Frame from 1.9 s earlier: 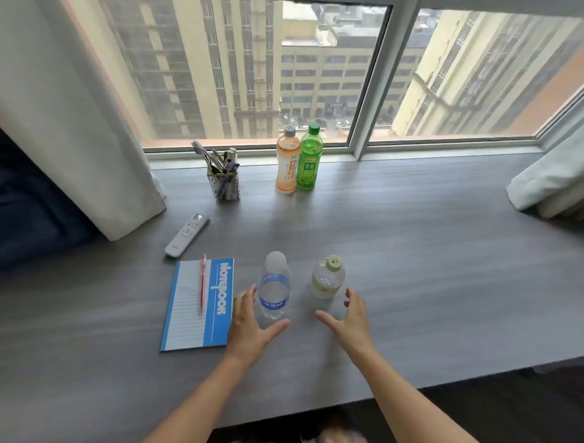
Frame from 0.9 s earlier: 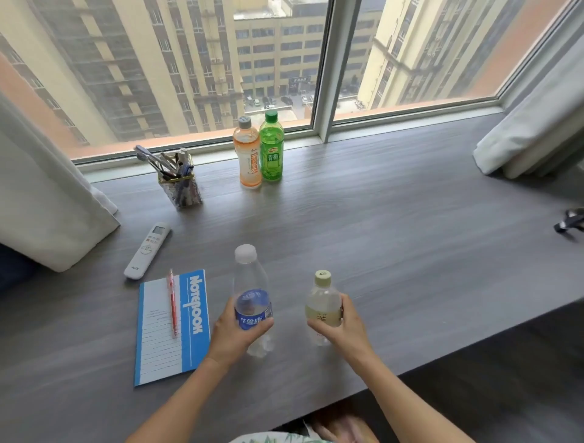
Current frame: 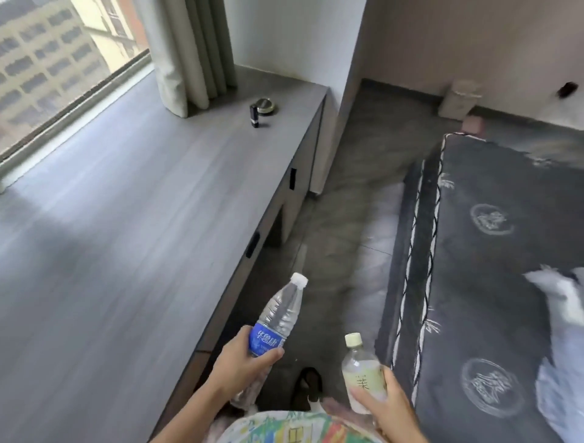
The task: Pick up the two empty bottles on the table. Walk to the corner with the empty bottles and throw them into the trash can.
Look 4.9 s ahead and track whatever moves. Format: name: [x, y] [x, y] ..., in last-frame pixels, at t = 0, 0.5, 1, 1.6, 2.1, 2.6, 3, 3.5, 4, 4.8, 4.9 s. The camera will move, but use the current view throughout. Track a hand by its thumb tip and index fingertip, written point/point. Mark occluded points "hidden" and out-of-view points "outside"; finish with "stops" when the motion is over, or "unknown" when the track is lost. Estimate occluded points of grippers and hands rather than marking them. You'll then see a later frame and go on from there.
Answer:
clear water bottle with blue label: [268, 336] [319, 277] [338, 197] [398, 131] [382, 112] [413, 59] [432, 49] [440, 42] [478, 31] [500, 45] [497, 49]
small clear bottle with pale green label: [363, 375] [405, 324] [424, 225] [461, 166] [451, 104] [458, 77] [475, 73] [492, 40] [523, 42] [540, 42] [531, 45]
left hand: [283, 352]/[265, 343] [333, 292]/[315, 284] [348, 205]/[337, 199] [406, 131]/[393, 127] [393, 108]/[378, 106] [423, 54]/[413, 54] [440, 43]/[433, 43] [450, 36]/[443, 35] [489, 23]/[481, 23] [515, 36]/[507, 37] [511, 38]/[504, 42]
right hand: [350, 393]/[365, 368] [393, 330]/[405, 320] [414, 227]/[425, 227] [454, 162]/[463, 169] [446, 101]/[450, 104] [450, 75]/[458, 79] [468, 70]/[475, 75] [488, 34]/[494, 40] [519, 36]/[526, 43] [542, 36]/[542, 40] [533, 41]/[534, 43]

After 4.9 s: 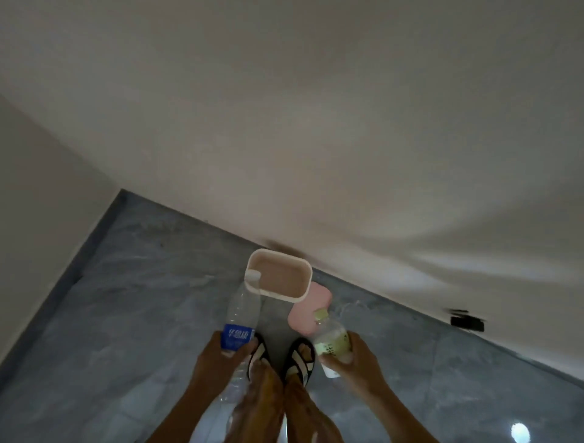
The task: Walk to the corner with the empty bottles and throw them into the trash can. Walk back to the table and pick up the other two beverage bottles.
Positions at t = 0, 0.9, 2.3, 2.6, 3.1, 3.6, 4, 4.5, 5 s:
clear water bottle with blue label: [239, 332] [275, 300] [279, 271] [280, 272] [280, 272] [280, 272] [280, 272] hidden hidden
small clear bottle with pale green label: [331, 343] [282, 280] hidden [283, 284] [283, 284] [283, 284] hidden hidden hidden
left hand: [253, 345]/[237, 344] [272, 293]/[271, 297] [279, 276]/[281, 279] [271, 304]/[272, 300] [243, 359]/[241, 347] outside outside outside outside
right hand: [320, 358]/[335, 344] [274, 287]/[283, 281] [310, 280]/[312, 264] [306, 288]/[307, 276] [295, 335]/[293, 321] [314, 401]/[311, 403] outside outside outside

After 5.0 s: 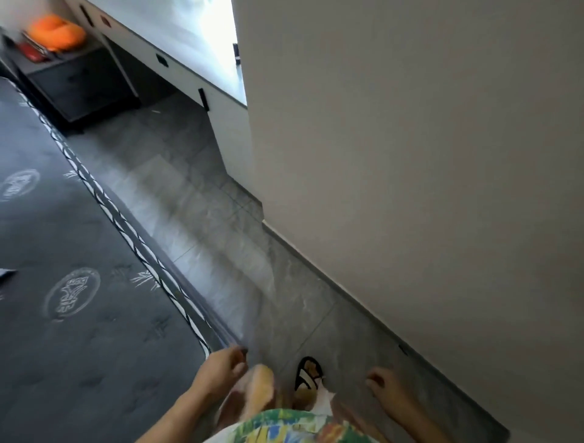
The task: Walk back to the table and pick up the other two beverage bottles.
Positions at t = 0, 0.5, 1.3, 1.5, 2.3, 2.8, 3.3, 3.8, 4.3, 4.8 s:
left hand: [240, 367]/[241, 372] [195, 321]/[197, 319] [155, 168]/[155, 167] [134, 163]/[132, 155] [62, 95]/[66, 98] [56, 63]/[57, 63] [46, 50]/[42, 43] outside/[79, 0] outside outside
right hand: [370, 391]/[368, 393] [286, 255]/[287, 257] [227, 154]/[225, 152] [197, 125]/[197, 127] [142, 92]/[144, 96] [118, 57]/[116, 59] [92, 14]/[95, 18] [103, 14]/[106, 20] outside outside

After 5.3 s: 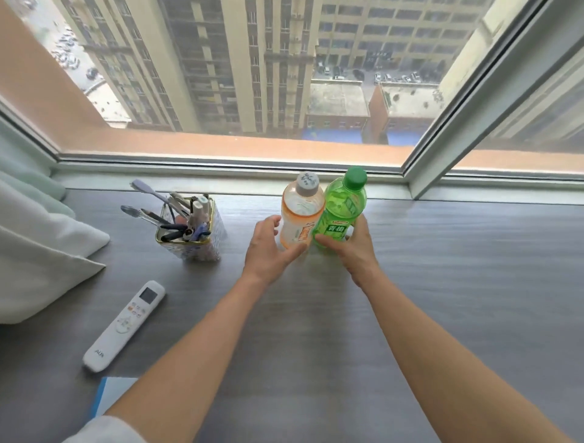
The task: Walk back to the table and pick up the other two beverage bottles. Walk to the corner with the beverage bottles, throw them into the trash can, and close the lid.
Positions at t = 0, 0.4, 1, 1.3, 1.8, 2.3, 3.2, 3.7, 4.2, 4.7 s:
orange drink bottle: [300, 214] [300, 214] [301, 247] [302, 364] outside outside outside outside outside outside
green tea bottle: [339, 210] [346, 215] [367, 288] [378, 400] outside outside outside outside outside outside
left hand: [304, 243]/[279, 217] [315, 238]/[292, 219] [315, 274]/[296, 258] [311, 391]/[289, 370] outside outside outside outside outside outside
right hand: [314, 237]/[339, 210] [320, 239]/[339, 219] [337, 307]/[350, 292] [341, 418]/[356, 390] outside outside outside outside outside outside

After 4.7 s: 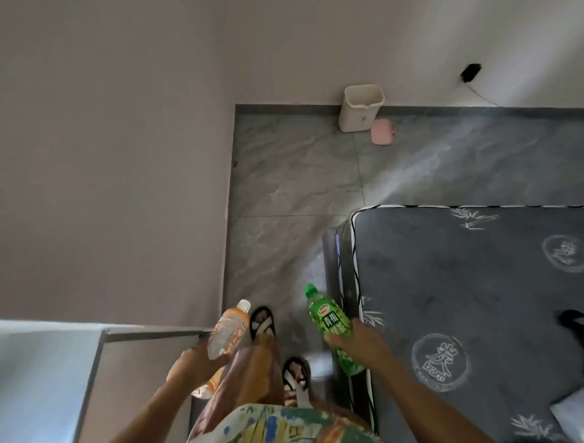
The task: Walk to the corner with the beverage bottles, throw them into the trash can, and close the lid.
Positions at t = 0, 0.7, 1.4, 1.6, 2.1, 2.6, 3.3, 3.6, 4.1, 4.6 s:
orange drink bottle: [224, 343] [271, 191] [285, 124] [289, 113] [342, 76] [356, 87] [357, 117] stops
green tea bottle: [334, 328] [351, 224] [359, 124] [362, 101] [388, 85] [394, 94] [376, 112] [375, 113] [359, 107] [359, 102]
left hand: [231, 356]/[211, 341] [271, 174]/[260, 173] [298, 97]/[287, 101] [303, 85]/[293, 89] [354, 43]/[344, 47] [372, 61]/[361, 64] [362, 100]/[360, 97] [360, 99]/[355, 95] [345, 102]/[343, 107] [344, 102]/[342, 106]
right hand: [322, 336]/[342, 335] [339, 214]/[358, 222] [355, 99]/[368, 112] [361, 75]/[371, 88] [387, 57]/[397, 72] [398, 70]/[400, 81] [379, 93]/[379, 99] [376, 96]/[378, 102] [373, 98]/[370, 90] [372, 92]/[373, 88]

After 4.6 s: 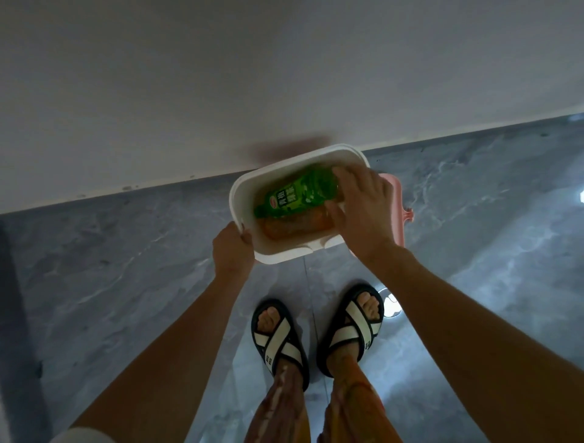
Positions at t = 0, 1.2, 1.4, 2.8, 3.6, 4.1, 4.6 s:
pink trash can lid: [394, 208] [377, 220] [371, 229] [330, 210] [369, 181] [310, 209] [302, 207]
left hand: [244, 226]/[241, 235] [237, 231]/[249, 230] [239, 229]/[251, 229] [243, 234]/[250, 231] [243, 240]/[246, 234] [247, 245]/[245, 243] [245, 247]/[245, 241]
right hand: [330, 200]/[335, 173] [396, 224]/[409, 211] [396, 235]/[404, 228] [354, 258]/[375, 227] [403, 242]/[395, 230] [333, 255]/[315, 260] [326, 249]/[306, 255]

